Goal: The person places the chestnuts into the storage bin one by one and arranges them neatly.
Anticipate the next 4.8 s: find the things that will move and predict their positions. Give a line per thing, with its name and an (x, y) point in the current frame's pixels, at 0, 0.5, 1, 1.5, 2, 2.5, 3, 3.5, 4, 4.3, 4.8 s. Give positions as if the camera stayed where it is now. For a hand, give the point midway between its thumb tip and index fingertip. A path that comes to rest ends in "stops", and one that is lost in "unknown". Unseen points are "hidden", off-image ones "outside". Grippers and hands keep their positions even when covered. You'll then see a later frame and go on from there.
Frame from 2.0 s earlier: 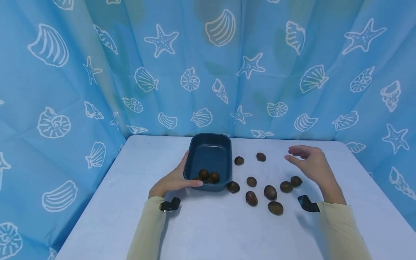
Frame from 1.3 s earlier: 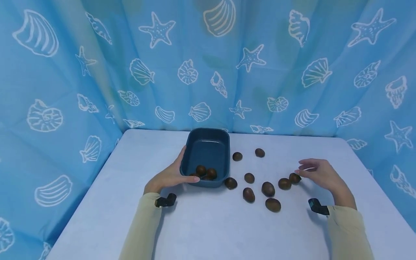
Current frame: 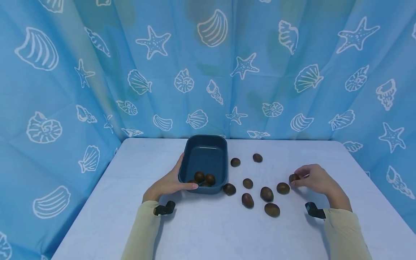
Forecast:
brown chestnut: (294, 178) (288, 173) (275, 170) (248, 163) (221, 160) (200, 162) (195, 166) (193, 170) (193, 172) (192, 174) (191, 175)
right hand: (292, 177) (286, 172) (272, 168) (247, 162) (222, 159) (202, 161) (197, 164) (196, 168) (195, 171) stops

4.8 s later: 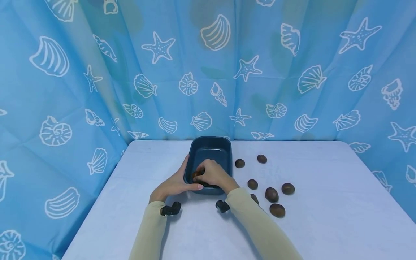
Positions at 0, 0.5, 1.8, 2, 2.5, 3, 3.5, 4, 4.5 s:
brown chestnut: (288, 188) (288, 188) (288, 188) (288, 188) (288, 188) (287, 187) (287, 183) (285, 179) (277, 170)
right hand: (198, 174) (209, 160) (284, 167) (285, 171) (286, 182) (287, 184) (286, 182) (284, 178) (277, 168)

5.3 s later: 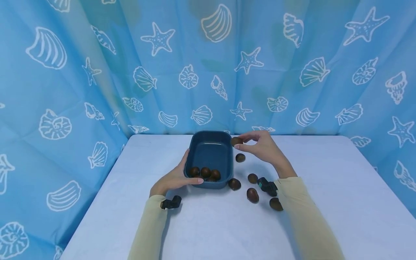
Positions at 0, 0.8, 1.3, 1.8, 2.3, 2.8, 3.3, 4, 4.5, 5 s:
brown chestnut: (237, 142) (209, 148) (206, 153) (206, 158) (205, 162) (204, 163) stops
right hand: (238, 143) (212, 148) (208, 153) (208, 156) (208, 160) (208, 161) (207, 159) (250, 141) (270, 161) (270, 177)

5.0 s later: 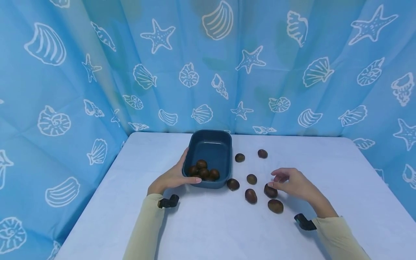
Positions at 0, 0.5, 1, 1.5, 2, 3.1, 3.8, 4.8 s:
brown chestnut: (270, 191) (270, 190) (270, 190) (269, 181) (265, 172) (234, 154) (218, 153) (212, 162)
right hand: (270, 179) (269, 187) (269, 190) (267, 180) (265, 171) (236, 154) (220, 151) (215, 160)

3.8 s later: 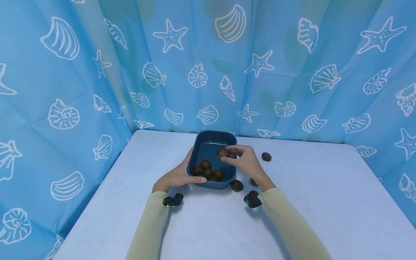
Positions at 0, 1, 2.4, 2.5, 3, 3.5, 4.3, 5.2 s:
brown chestnut: (224, 154) (217, 163) stops
right hand: (226, 152) (220, 161) (220, 158) (223, 154) (250, 152) (257, 165) (255, 178) (255, 178)

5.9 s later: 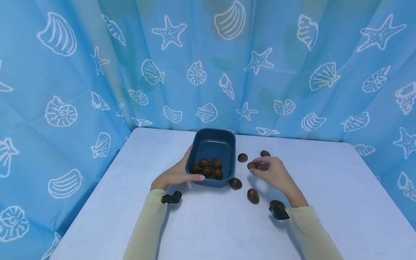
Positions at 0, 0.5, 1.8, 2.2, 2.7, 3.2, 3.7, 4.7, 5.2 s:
brown chestnut: (252, 166) (248, 158) (226, 159) (224, 162) (225, 167) stops
right hand: (253, 165) (250, 157) (226, 157) (225, 161) (226, 165) (227, 166) (226, 167) (273, 144) (278, 146)

